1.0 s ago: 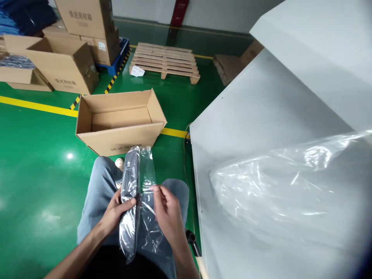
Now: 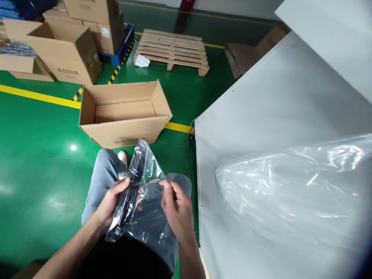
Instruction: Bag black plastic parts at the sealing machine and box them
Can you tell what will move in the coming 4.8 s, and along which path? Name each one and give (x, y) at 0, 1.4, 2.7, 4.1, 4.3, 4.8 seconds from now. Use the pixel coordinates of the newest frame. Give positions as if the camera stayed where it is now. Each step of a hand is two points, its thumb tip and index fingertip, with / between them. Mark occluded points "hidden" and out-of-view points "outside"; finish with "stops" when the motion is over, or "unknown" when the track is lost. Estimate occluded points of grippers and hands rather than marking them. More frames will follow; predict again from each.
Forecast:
black plastic part: (128, 191) (125, 182) hidden (140, 206) (159, 215) (157, 221)
small clear plastic bag: (141, 198) (136, 184) (146, 198) (153, 213) (166, 223) (169, 226)
left hand: (133, 176)/(138, 188) (126, 162)/(132, 172) unknown
right hand: (166, 182)/(157, 183) (155, 195)/(158, 206) (161, 191)/(171, 167) (181, 171)/(176, 190) (186, 178)/(179, 196) (183, 185)/(179, 200)

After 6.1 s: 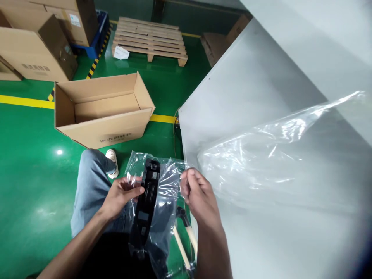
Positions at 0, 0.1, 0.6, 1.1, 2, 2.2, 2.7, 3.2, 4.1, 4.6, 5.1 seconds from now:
black plastic part: (146, 203) (147, 201) (131, 193) (103, 166) (103, 161) (104, 160) (102, 161) (105, 168) (103, 173) stops
small clear plastic bag: (158, 203) (159, 203) (145, 192) (115, 163) (114, 164) (113, 163) (115, 165) (116, 174) (116, 176) (111, 175) (111, 175)
left hand: (147, 189)/(143, 180) (148, 191)/(145, 179) (128, 180)/(124, 179) (96, 158)/(93, 165) (94, 152)/(91, 154) (92, 149)/(91, 151) (92, 153)/(91, 157) (91, 155)/(89, 161) (92, 158)/(94, 157) (96, 165)/(97, 166) (93, 164)/(94, 165)
right hand: (185, 166)/(179, 180) (184, 162)/(177, 177) (182, 157)/(180, 153) (138, 177)/(141, 176) (128, 193)/(121, 194) (126, 204)/(118, 202) (140, 169)/(137, 175) (153, 170)/(138, 174) (144, 168)/(141, 164) (130, 180)/(135, 168) (131, 179)/(132, 170)

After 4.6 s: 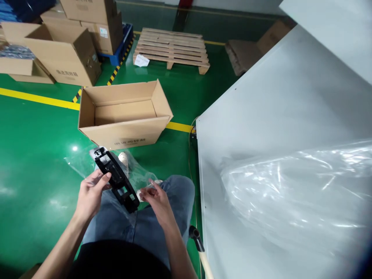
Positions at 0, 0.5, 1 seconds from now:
black plastic part: (117, 181) (115, 181) (121, 169)
small clear plastic bag: (124, 182) (123, 183) (131, 174)
left hand: (112, 172)/(111, 171) (109, 170)/(108, 170) (113, 155)/(114, 157)
right hand: (141, 190)/(147, 178) (143, 189)/(144, 179) (154, 183)/(153, 173)

